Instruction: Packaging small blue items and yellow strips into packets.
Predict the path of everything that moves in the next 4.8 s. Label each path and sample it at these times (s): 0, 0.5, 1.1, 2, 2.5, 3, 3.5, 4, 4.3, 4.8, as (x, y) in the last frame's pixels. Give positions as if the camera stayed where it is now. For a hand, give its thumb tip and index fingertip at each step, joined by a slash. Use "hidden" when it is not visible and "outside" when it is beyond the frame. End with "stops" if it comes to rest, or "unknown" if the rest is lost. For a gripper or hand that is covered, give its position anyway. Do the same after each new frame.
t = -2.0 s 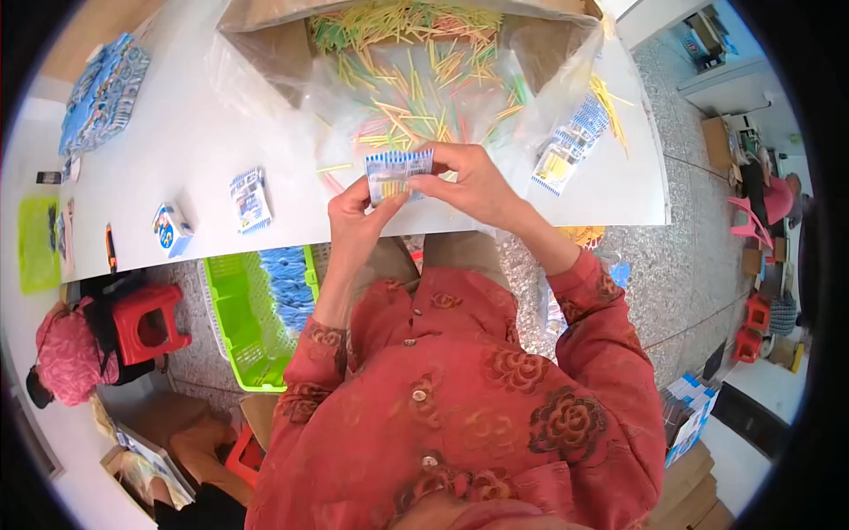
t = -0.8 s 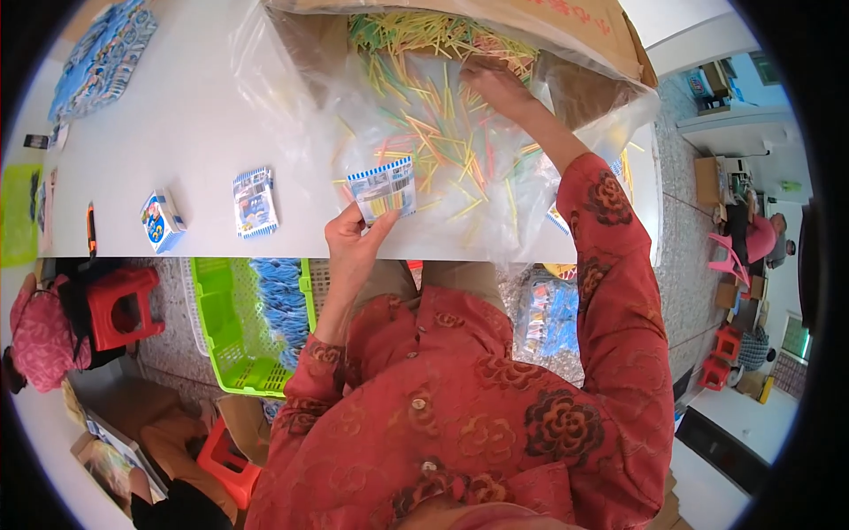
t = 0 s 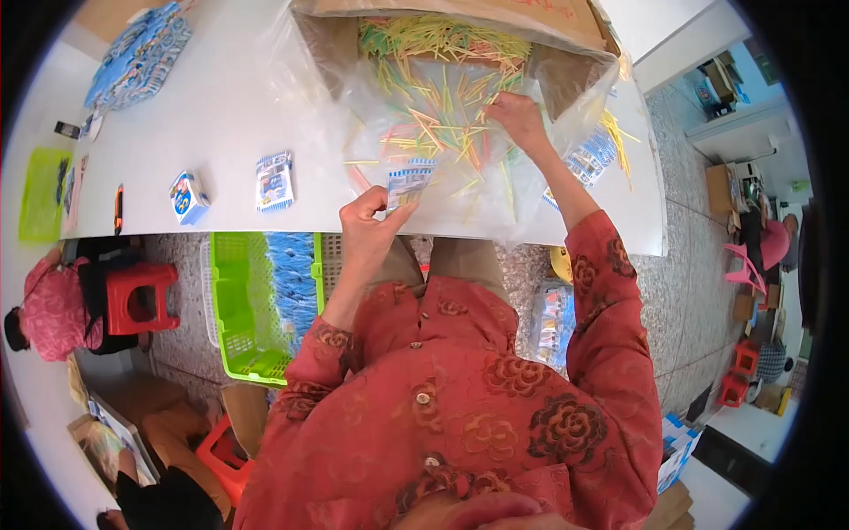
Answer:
blue and white packet: (409, 184) (429, 187) (424, 201) (438, 197) (460, 209) (465, 255) (574, 188) (551, 183) (556, 186) (554, 191)
small bunch of green and yellow strips: (488, 110) (490, 147) (444, 184) hidden hidden hidden hidden hidden hidden hidden
left hand: (408, 205)/(399, 205) (421, 208)/(409, 209) (424, 215)/(418, 211) (435, 222)/(438, 204) (439, 238)/(438, 233) (453, 272)/(445, 271) (447, 284)/(452, 276) (514, 244)/(516, 235) (542, 203)/(547, 189) (541, 209)/(542, 194)
right hand: (485, 108)/(494, 115) (489, 159)/(476, 145) (447, 199)/(434, 186) (460, 208)/(453, 196) (466, 229)/(464, 216) (471, 273)/(475, 258) (587, 190)/(586, 182) (557, 181)/(564, 176) (561, 183)/(571, 181) (604, 143)/(600, 148)

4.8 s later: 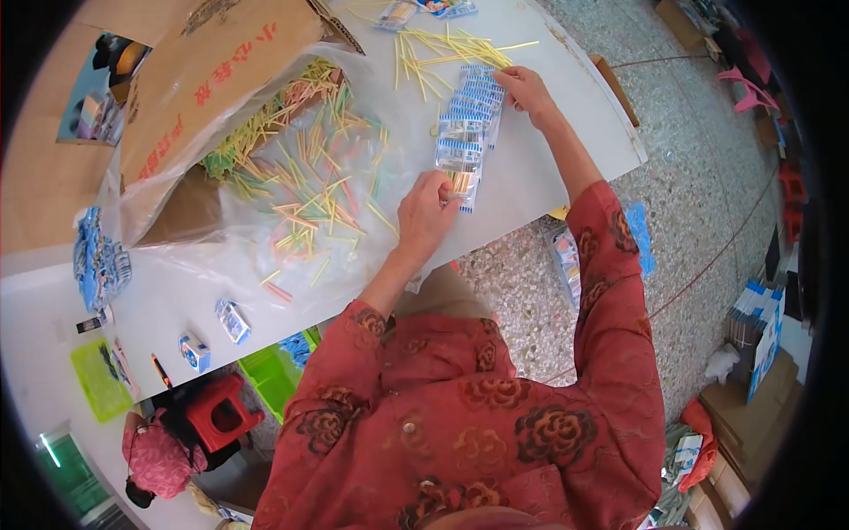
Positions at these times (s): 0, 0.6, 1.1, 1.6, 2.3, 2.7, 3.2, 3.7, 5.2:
stack of filled blue and white packets: (472, 109) (468, 127) (464, 164) (464, 163) (482, 176) (420, 212) (303, 289) (289, 292) (296, 363)
left hand: (455, 204)/(444, 190) (455, 201)/(431, 176) (462, 201)/(431, 149) (466, 197)/(434, 140) (480, 210)/(449, 160) (434, 250)/(392, 190) (324, 307)/(282, 280) (309, 304)/(268, 283) (313, 378)/(287, 359)
right hand: (493, 73)/(497, 78) (482, 99)/(468, 107) (486, 182)/(471, 133) (458, 195)/(462, 135) (469, 208)/(469, 152) (418, 253)/(400, 187) (315, 320)/(282, 282) (304, 314)/(270, 282) (300, 374)/(262, 356)

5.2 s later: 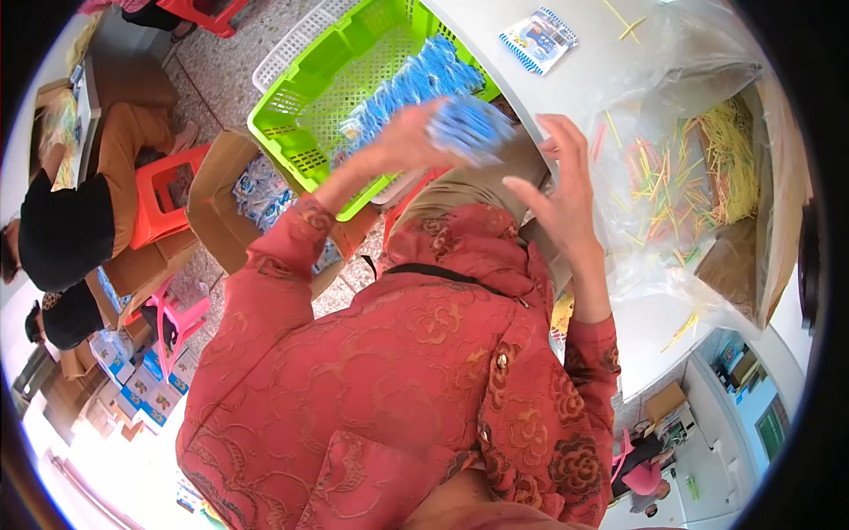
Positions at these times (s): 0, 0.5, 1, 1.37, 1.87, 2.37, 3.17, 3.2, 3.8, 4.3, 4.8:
stack of filled blue and white packets: (470, 130) (336, 128) (342, 139) (353, 139) (342, 138) (368, 129) hidden hidden hidden hidden hidden
blue and white packet: (539, 41) (539, 41) (539, 41) (539, 41) (539, 41) (539, 41) (539, 41) (539, 41) (524, 33) (514, 22) (539, 10)
left hand: (459, 163)/(466, 112) (324, 144)/(324, 112) (326, 152)/(335, 133) (341, 148)/(347, 131) (330, 141)/(333, 123) (355, 122)/(354, 117) (415, 78)/(408, 56) (432, 73)/(426, 51) (516, 25)/(487, 4) (496, 9)/(479, 2) outside
right hand: (514, 181)/(540, 122) (586, 195)/(584, 176) (580, 183)/(576, 168) (580, 175)/(579, 168) (579, 173)/(577, 165) (579, 172)/(579, 164) (566, 181)/(569, 170) (567, 185)/(571, 173) (577, 224)/(581, 217) (580, 229)/(584, 226) (580, 230)/(586, 223)

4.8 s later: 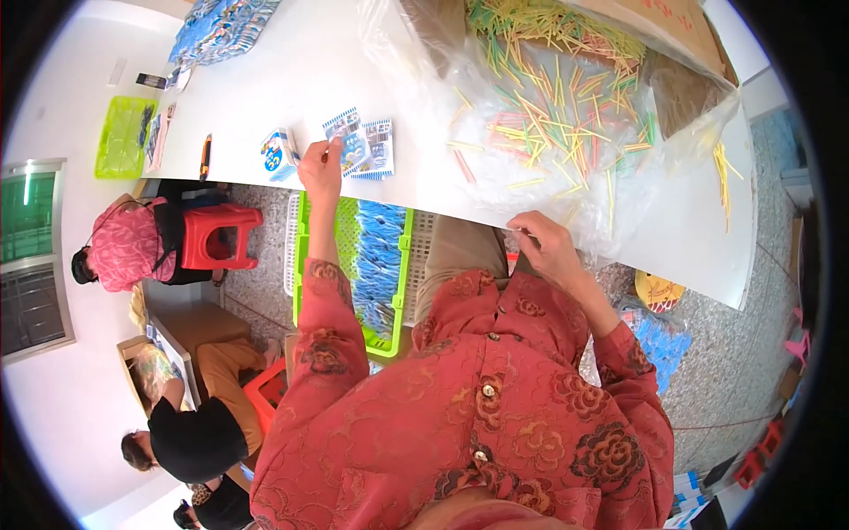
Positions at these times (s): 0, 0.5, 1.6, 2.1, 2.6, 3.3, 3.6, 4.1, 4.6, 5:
blue and white packet: (346, 140) (481, 205) (505, 204) (510, 204) (530, 228) (524, 229) (525, 213) (536, 214) (509, 179) (492, 169)
left hand: (336, 140)/(333, 150) (463, 199)/(461, 208) (503, 218)/(493, 218) (500, 217)/(488, 218) (520, 236)/(512, 231) (521, 234)/(521, 229) (515, 218)/(513, 218) (517, 231)/(519, 223) (503, 200)/(502, 193) (493, 181)/(486, 181)
right hand: (518, 235)/(515, 226) (490, 190)/(489, 181) (527, 209)/(525, 190) (531, 217)/(535, 190) (537, 233)/(543, 211) (533, 234)/(536, 230) (530, 221)/(538, 215) (540, 229)/(550, 221) (512, 210)/(504, 197) (607, 103)/(597, 84)

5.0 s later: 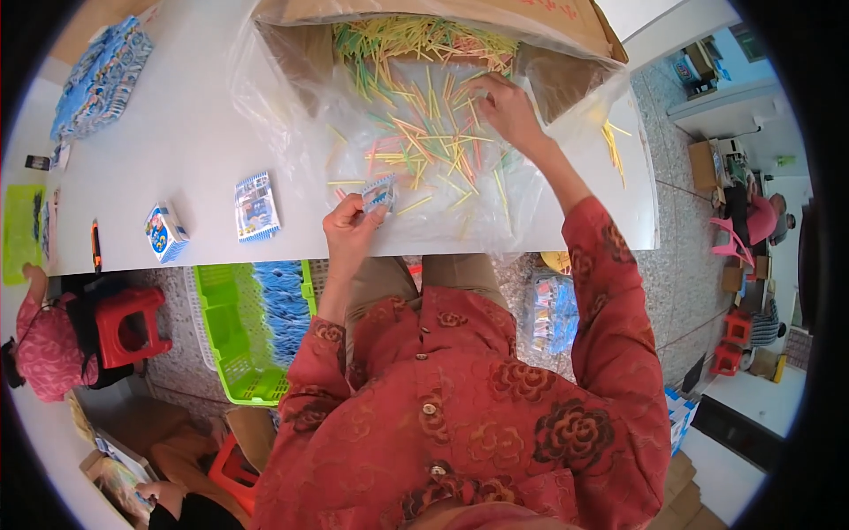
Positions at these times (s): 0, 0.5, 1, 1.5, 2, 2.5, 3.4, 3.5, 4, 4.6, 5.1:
blue and white packet: (377, 199) (377, 206) (380, 208) (387, 206) (386, 199) (386, 201) (391, 203) (393, 207) (397, 220) (395, 217) (390, 202)
bunch of yellow strips: hidden hidden hidden (411, 147) (399, 187) (395, 184) (397, 198) (399, 202) (402, 216) (401, 212) (397, 196)
left hand: (381, 210)/(374, 212) (381, 218)/(377, 213) (382, 221)/(378, 216) (387, 217)/(381, 216) (386, 214)/(382, 215) (387, 213)/(384, 213) (387, 219)/(381, 217) (389, 221)/(384, 217) (387, 232)/(385, 223) (384, 229)/(382, 222) (388, 219)/(379, 217)
right hand: (483, 103)/(471, 87) (459, 91)/(449, 87) (459, 89)/(452, 85) (410, 143)/(407, 138) (400, 190)/(393, 182) (394, 196)/(385, 186) (483, 55)/(485, 43) (494, 46)/(496, 31) (486, 44)/(498, 16) (473, 31)/(472, 13) (451, 107)/(457, 111)

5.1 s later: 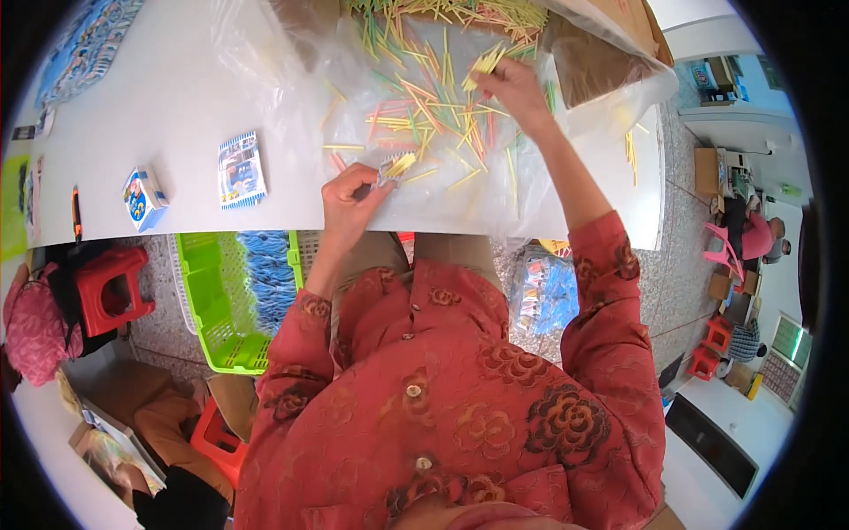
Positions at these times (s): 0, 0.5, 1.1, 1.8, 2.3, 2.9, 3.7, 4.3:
blue and white packet: (393, 170) (397, 171) (395, 176) (393, 178) (411, 179) (427, 194) (610, 169) (593, 157)
bunch of yellow strips: (484, 68) (447, 126) (413, 143) (400, 147) hidden hidden hidden hidden
left hand: (388, 188)/(378, 185) (391, 181)/(386, 178) (392, 184)/(385, 183) (391, 179)/(387, 174) (386, 177)/(387, 165) (400, 187)/(399, 181) (269, 167)/(258, 156) (234, 152)/(214, 158)
right hand: (470, 75)/(476, 80) (438, 138)/(432, 133) (407, 158)/(412, 152) (405, 157)/(386, 133) (427, 157)/(421, 149) (436, 162)/(425, 158) (611, 167)/(612, 158) (603, 150)/(615, 146)

